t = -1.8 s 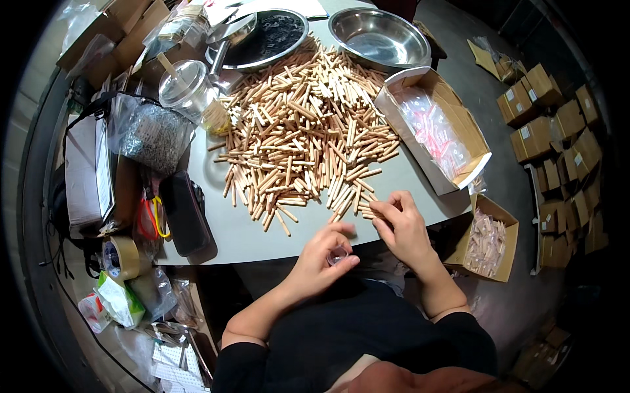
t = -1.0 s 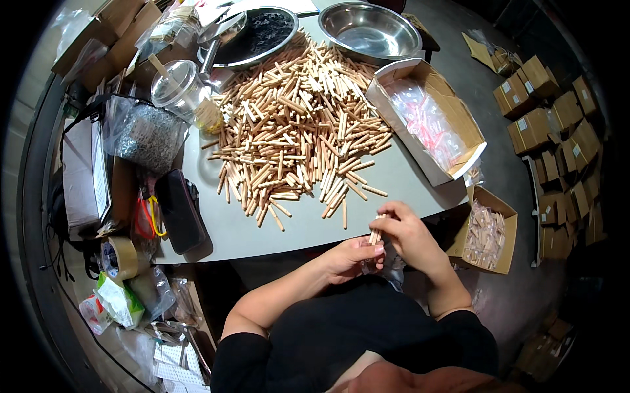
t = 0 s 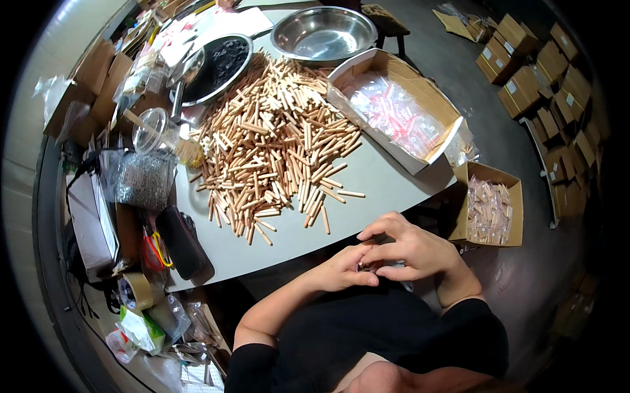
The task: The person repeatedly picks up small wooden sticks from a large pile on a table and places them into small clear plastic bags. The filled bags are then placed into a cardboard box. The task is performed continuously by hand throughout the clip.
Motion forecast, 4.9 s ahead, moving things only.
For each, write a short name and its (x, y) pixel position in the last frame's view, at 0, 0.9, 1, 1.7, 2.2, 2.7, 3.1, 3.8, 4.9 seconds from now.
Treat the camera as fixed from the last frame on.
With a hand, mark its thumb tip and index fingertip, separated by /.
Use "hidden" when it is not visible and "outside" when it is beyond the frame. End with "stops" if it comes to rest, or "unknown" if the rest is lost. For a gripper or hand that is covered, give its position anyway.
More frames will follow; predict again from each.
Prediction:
small clear plastic bag: (366, 266) (400, 255) (401, 255) (479, 177) hidden hidden hidden hidden hidden
small clear plastic bag: hidden hidden hidden hidden (420, 131) (358, 238) (321, 273) (319, 287) (343, 266)
bunch of wooden sticks: hidden hidden hidden hidden hidden hidden hidden (349, 203) (336, 238)
left hand: (378, 284)/(380, 264) (394, 249)/(391, 249) (397, 249)/(395, 250) (295, 184)/(285, 180) (298, 185)/(288, 179) (337, 241)/(333, 227) (319, 277)/(319, 270) (323, 279)/(322, 280) (352, 258)/(352, 256)
right hand: (379, 270)/(371, 263) (406, 256)/(413, 252) (405, 256)/(414, 252) (467, 174)/(475, 170) (420, 135)/(422, 130) (369, 240)/(366, 230) (327, 267)/(328, 256) (363, 205)/(357, 196) (348, 232)/(334, 229)

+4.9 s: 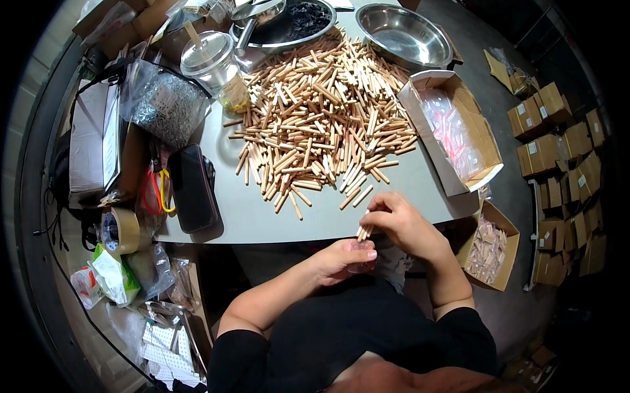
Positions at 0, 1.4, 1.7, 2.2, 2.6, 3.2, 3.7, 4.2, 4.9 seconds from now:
small clear plastic bag: (361, 260) (392, 239) (409, 241) (445, 227) hidden hidden hidden hidden hidden
small clear plastic bag: hidden hidden hidden hidden hidden (399, 148) (283, 254) (354, 252) (366, 252)
bunch of wooden sticks: hidden hidden hidden hidden hidden hidden (347, 208) (355, 190) (366, 249)
left hand: (374, 254)/(371, 253) (386, 237)/(387, 236) (403, 239)/(401, 235) (442, 205)/(442, 202) (424, 130)/(418, 124) (405, 127)/(406, 126) (303, 261)/(299, 260) (370, 265)/(362, 262) (379, 264)/(386, 252)
right hand: (378, 228)/(367, 221) (398, 245)/(406, 237) (411, 245)/(420, 237) (451, 236)/(457, 238) (498, 247)/(500, 254) (386, 211)/(383, 204) (353, 209)/(353, 201) (368, 192)/(367, 183) (380, 254)/(368, 242)

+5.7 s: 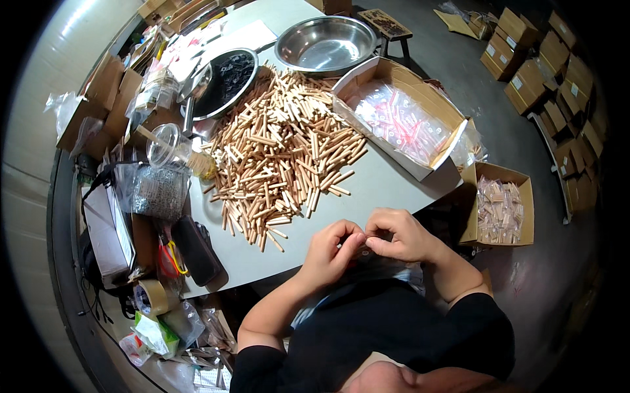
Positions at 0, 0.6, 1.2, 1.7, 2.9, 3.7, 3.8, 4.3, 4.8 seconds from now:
small clear plastic bag: (364, 248) (397, 235) (424, 235) hidden hidden hidden hidden hidden hidden
bunch of wooden sticks: (377, 249) (399, 239) (424, 239) hidden hidden hidden hidden hidden hidden
small clear plastic bag: hidden hidden hidden hidden (296, 196) (352, 269) (357, 267) (362, 256) (363, 259)
bunch of wooden sticks: hidden hidden hidden hidden hidden (329, 197) (333, 200) (351, 213) (358, 245)
left hand: (360, 236)/(359, 239) (394, 252)/(392, 219) (415, 254)/(419, 209) (393, 131)/(401, 119) (292, 189)/(300, 185) (367, 278)/(365, 271) (372, 276)/(371, 268) (377, 260)/(374, 256) (376, 263)/(378, 251)
right hand: (370, 242)/(371, 235) (411, 231)/(418, 234) (438, 227)/(442, 230) (497, 206)/(503, 213) (337, 196)/(346, 178) (341, 197)/(337, 188) (344, 197)/(341, 190) (361, 209)/(344, 191) (371, 245)/(355, 239)

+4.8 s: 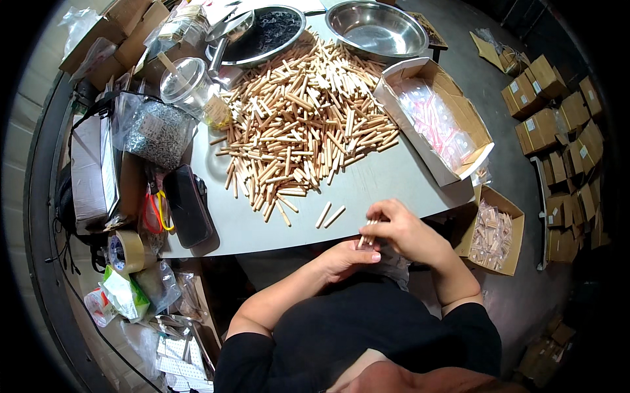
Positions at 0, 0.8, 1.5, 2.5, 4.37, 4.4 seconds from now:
small clear plastic bag: (365, 251) (382, 241) hidden hidden hidden hidden
small clear plastic bag: hidden hidden hidden (304, 217) (349, 249) (353, 249)
bunch of wooden sticks: hidden hidden hidden (325, 217) (351, 218) (350, 225)
left hand: (379, 257)/(381, 245) (376, 243)/(377, 237) (446, 146)/(437, 136) (306, 214)/(303, 214) (364, 255)/(363, 253) (364, 253)/(364, 251)
right hand: (380, 238)/(367, 228) (388, 246)/(394, 241) (503, 228)/(507, 234) (346, 222)/(335, 210) (361, 224)/(345, 218) (361, 229)/(346, 223)

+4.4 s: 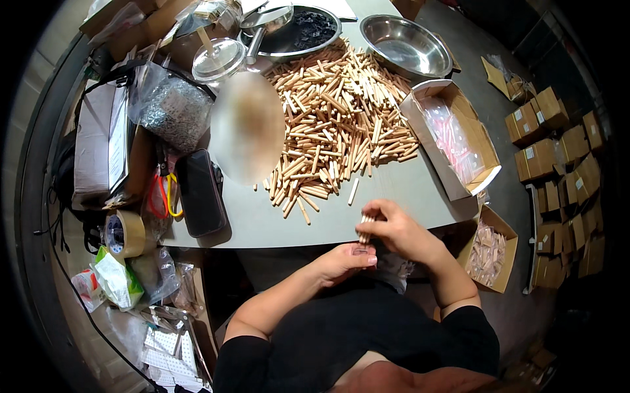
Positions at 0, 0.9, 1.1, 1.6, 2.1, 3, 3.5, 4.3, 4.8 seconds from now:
small clear plastic bag: (363, 253) (362, 258) (362, 258) (373, 255) (405, 249) hidden hidden hidden hidden
bunch of wooden sticks: (365, 229) (360, 249) (362, 253) hidden hidden hidden hidden hidden hidden
small clear plastic bag: hidden hidden hidden hidden hidden hidden (462, 148) (413, 110) (287, 112)
left hand: (374, 258)/(373, 256) (380, 267)/(381, 256) (378, 270)/(383, 253) (388, 266)/(385, 246) (399, 246)/(401, 244) (452, 165)/(454, 159) (460, 159)/(459, 147) (401, 116)/(398, 118) (286, 109)/(282, 103)
right hand: (375, 235)/(361, 227) (376, 254)/(369, 245) (381, 259)/(374, 252) (385, 265)/(386, 259) (408, 251)/(414, 246) (480, 245)/(485, 244) (463, 238)/(469, 234) (365, 231)/(363, 221) (332, 214)/(340, 218)

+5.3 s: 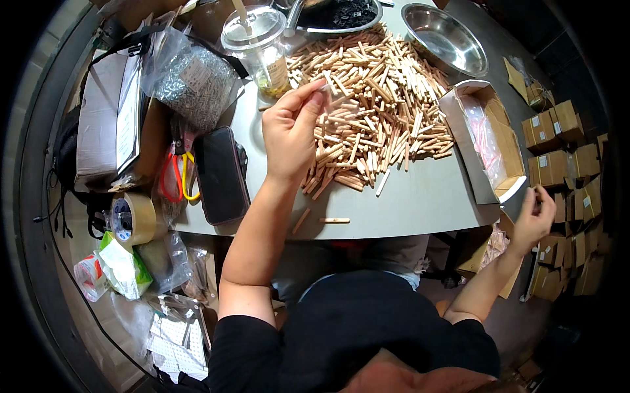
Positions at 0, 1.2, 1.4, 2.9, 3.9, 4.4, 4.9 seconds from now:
small clear plastic bag: (324, 96) (321, 114) (320, 162) (381, 249) hidden hidden hidden
bunch of wooden sticks: hidden (378, 190) (375, 202) (382, 248) hidden hidden hidden
small clear plastic bag: hidden hidden hidden hidden hidden (489, 132) (363, 196)
left hand: (321, 95)/(324, 81) (351, 117)/(342, 104) (347, 171)/(339, 155) (392, 259)/(392, 235) (487, 157)/(488, 154) (490, 129)/(490, 123) (368, 193)/(358, 200)
right hand: (532, 189)/(538, 187) (390, 193)/(387, 182) (390, 202)/(385, 194) (395, 261)/(398, 255) (515, 252)/(518, 254) (453, 236)/(458, 228) (368, 156)/(375, 114)

